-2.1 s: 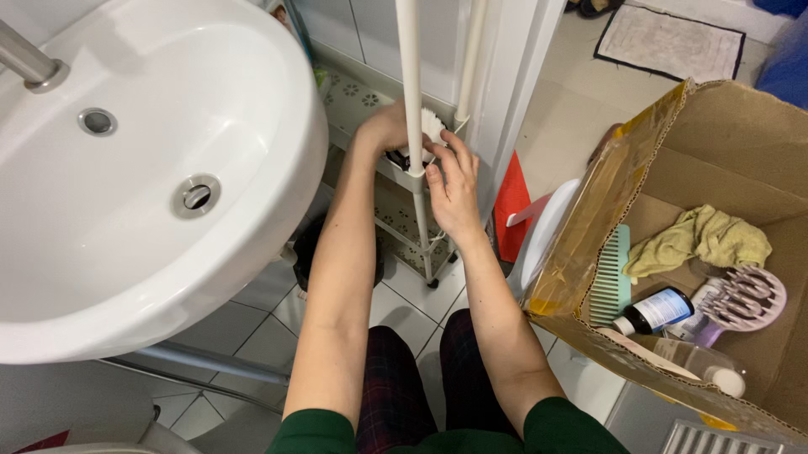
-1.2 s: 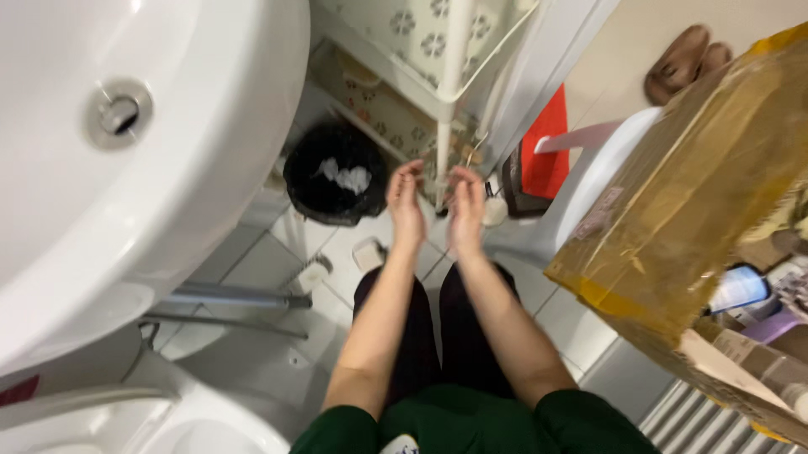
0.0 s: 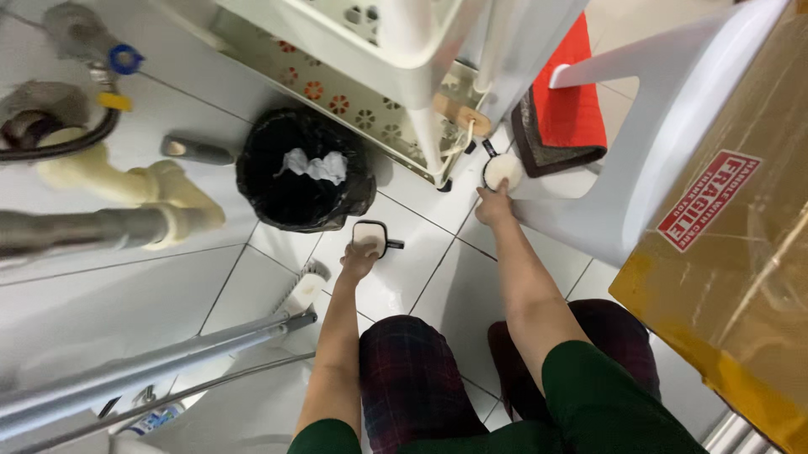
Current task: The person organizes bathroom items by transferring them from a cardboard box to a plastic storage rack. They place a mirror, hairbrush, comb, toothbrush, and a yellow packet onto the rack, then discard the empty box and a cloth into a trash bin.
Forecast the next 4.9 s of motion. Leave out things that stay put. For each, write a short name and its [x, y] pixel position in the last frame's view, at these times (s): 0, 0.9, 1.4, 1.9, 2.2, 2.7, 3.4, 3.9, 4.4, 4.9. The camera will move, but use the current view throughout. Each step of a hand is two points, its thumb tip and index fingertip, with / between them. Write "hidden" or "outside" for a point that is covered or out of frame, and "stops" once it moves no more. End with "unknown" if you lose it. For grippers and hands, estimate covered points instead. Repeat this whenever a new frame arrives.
round white pad with black trim: [502, 172] [413, 227] [341, 180] [322, 158] [300, 135] [313, 139] [269, 80] [259, 19] [262, 40] hidden
square white pad with black trim: [369, 238] [380, 235] [296, 184] [280, 166] [259, 130] [277, 128] [251, 64] [231, 16] [237, 38] hidden
wooden long-handled bath brush: [442, 106] [442, 106] [442, 106] [442, 106] [442, 106] [384, 44] [392, 43] [450, 67] [431, 77] hidden
left hand: [382, 251]/[379, 240] [379, 245]/[377, 238] [317, 211]/[314, 210] [309, 181]/[272, 165] [290, 155]/[258, 130] [298, 155]/[285, 135] [243, 101]/[237, 96] [270, 47]/[239, 22] [299, 77]/[280, 44] [357, 84]/[285, 65]
right hand: [483, 208]/[476, 187] [425, 228]/[428, 221] [378, 204]/[371, 192] [366, 182]/[351, 171] [372, 187]/[353, 165] [430, 91]/[438, 86] [436, 99]/[415, 63] [439, 103]/[428, 84] [437, 107]/[423, 85] [475, 152]/[486, 79]

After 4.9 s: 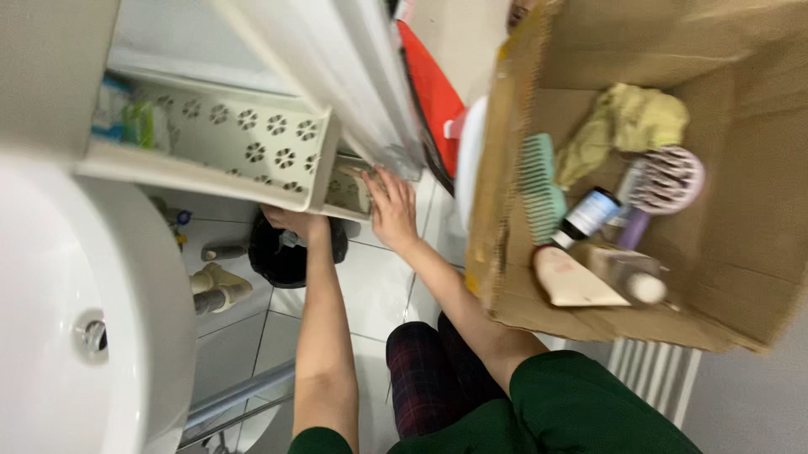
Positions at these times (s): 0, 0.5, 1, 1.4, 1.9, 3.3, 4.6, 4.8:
small dark bottle with blue label and white cap: [588, 214] [588, 214] [580, 216] [567, 215] outside outside stops
left hand: [310, 186]/[267, 188] [415, 315]/[394, 297] [502, 315]/[479, 273] [468, 345]/[457, 313] [427, 395]/[403, 331] [450, 342]/[475, 316] unknown
right hand: [377, 207]/[365, 174] [448, 353]/[438, 309] [603, 215]/[591, 190] [597, 216]/[572, 199] [433, 60]/outside outside unknown

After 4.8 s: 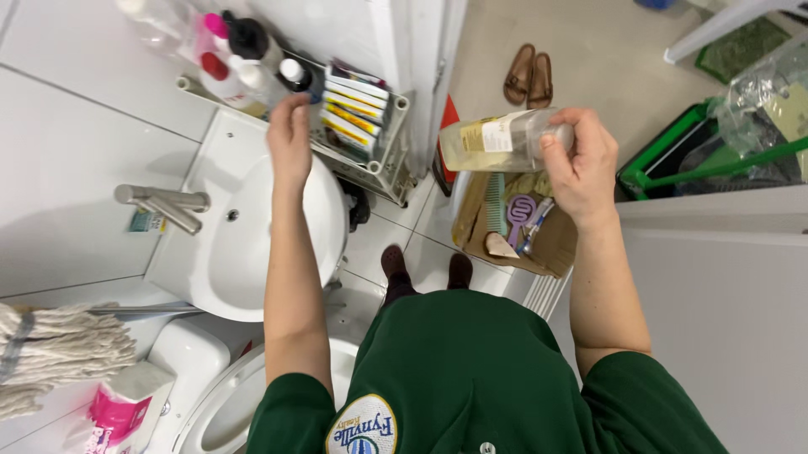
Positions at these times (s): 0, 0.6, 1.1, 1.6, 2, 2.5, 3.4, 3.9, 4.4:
clear bottle of yellowish liquid with white cap: [502, 143] [460, 157] [452, 156] [453, 154] [458, 156] [450, 155] [425, 111] [324, 93] [325, 86]
bunch of assorted sachets: [355, 111] [360, 121] [368, 122] [366, 124] [361, 124] [368, 136] [301, 133] [319, 234] [370, 220]
left hand: [301, 108]/[304, 96] [324, 72]/[347, 70] [354, 91]/[344, 79] [350, 96]/[346, 83] [345, 119]/[359, 90] [343, 142]/[380, 109] [280, 145]/[279, 142] [300, 240]/[301, 239] [357, 212]/[354, 209]
right hand: [548, 135]/[556, 124] [492, 148]/[504, 135] [480, 147]/[492, 139] [483, 145]/[492, 135] [486, 145]/[497, 136] [473, 145]/[487, 134] [431, 110]/[448, 97] [301, 83]/[297, 51] [438, 197]/[440, 187]

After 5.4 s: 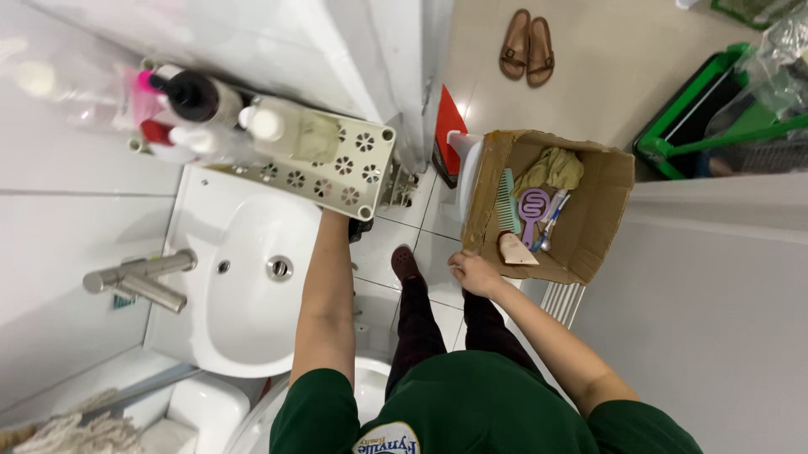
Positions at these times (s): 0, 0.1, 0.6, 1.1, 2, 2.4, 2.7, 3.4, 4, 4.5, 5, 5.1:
cream tube with dark red cap: [515, 250] [515, 250] [515, 250] [515, 250] [515, 250] [514, 246] [524, 244] [464, 234] [243, 173] [260, 163] stops
left hand: [356, 173]/[348, 168] [356, 173]/[349, 168] [351, 173]/[344, 167] [350, 174]/[343, 167] [348, 180]/[339, 173] [432, 274]/[435, 266] [486, 264]/[490, 259] [459, 258]/[434, 224] [307, 219]/[269, 200] [430, 256]/[428, 255] [491, 259]/[488, 250] [488, 259]/[485, 250]
right hand: [453, 270]/[450, 263] [452, 273]/[450, 266] [439, 262]/[434, 255] [393, 191]/[394, 169] [451, 213]/[450, 196] [508, 257]/[521, 241] [516, 243]/[525, 240] [481, 252]/[473, 235] [253, 182]/[248, 162] [550, 178]/[567, 161] [485, 234]/[498, 230] [472, 234]/[493, 225]

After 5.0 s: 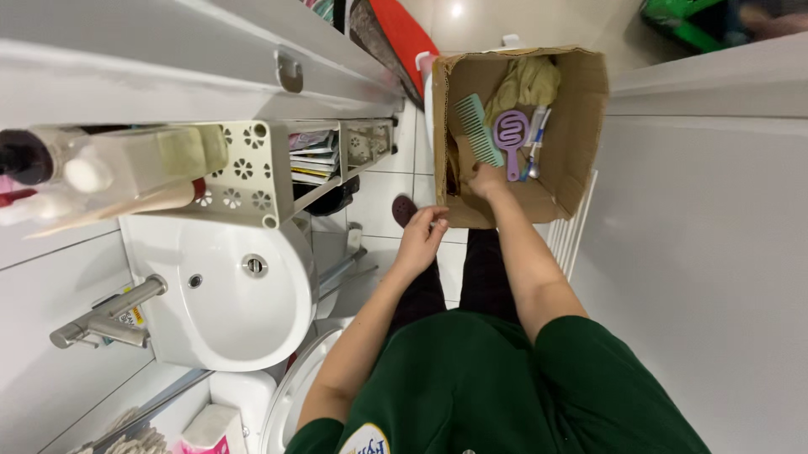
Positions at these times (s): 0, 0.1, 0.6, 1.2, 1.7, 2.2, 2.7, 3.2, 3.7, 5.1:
strip of gold keratin sachets: [453, 166] [453, 166] [465, 152] [490, 177] [394, 243] [397, 240] [414, 297] [424, 247] [424, 258] [452, 267]
left hand: [445, 221]/[444, 210] [445, 221]/[442, 209] [423, 230]/[423, 223] [450, 219]/[433, 193] [313, 298]/[352, 280] [348, 280]/[354, 237] [398, 317]/[371, 321] [387, 198]/[385, 195] [339, 219]/[310, 202] [393, 242]/[398, 206]
right hand: [460, 178]/[476, 168] [447, 181]/[471, 164] [480, 160]/[481, 136] [508, 197]/[494, 164] [450, 155]/[413, 139] [441, 119]/[401, 114] [448, 160]/[419, 164] [501, 242]/[479, 198] [465, 246]/[449, 238] [476, 246]/[457, 222]

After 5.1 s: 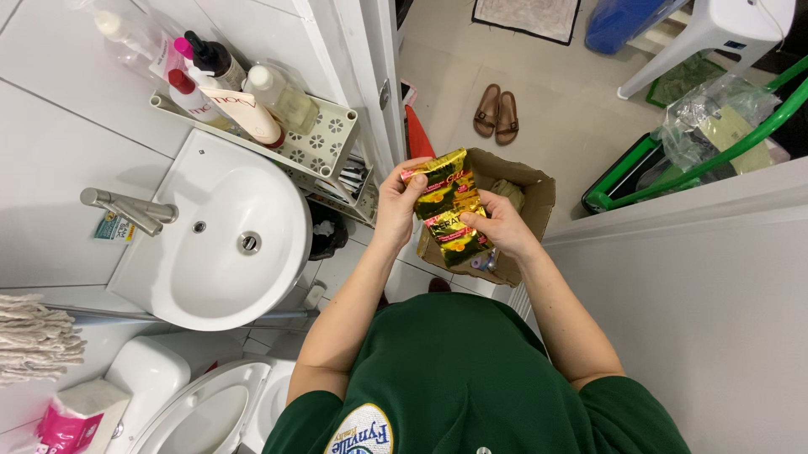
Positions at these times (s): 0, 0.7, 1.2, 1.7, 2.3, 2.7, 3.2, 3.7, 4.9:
strip of gold keratin sachets: [449, 206] [440, 203] [442, 168] [450, 189] [429, 193] [441, 183] [398, 211] [393, 254] [342, 181]
left hand: [423, 173]/[430, 159] [421, 184]/[430, 180] [420, 193]/[424, 160] [425, 216]/[421, 207] [404, 176]/[399, 183] [414, 229]/[418, 223] [392, 211]/[368, 189] [386, 251]/[369, 228] [346, 189]/[329, 176]
right hand: [462, 214]/[453, 200] [456, 178]/[457, 179] [451, 177]/[446, 168] [478, 144]/[473, 133] [431, 206]/[436, 181] [455, 157]/[461, 141] [426, 200]/[410, 191] [393, 243]/[401, 228] [360, 177]/[357, 166]

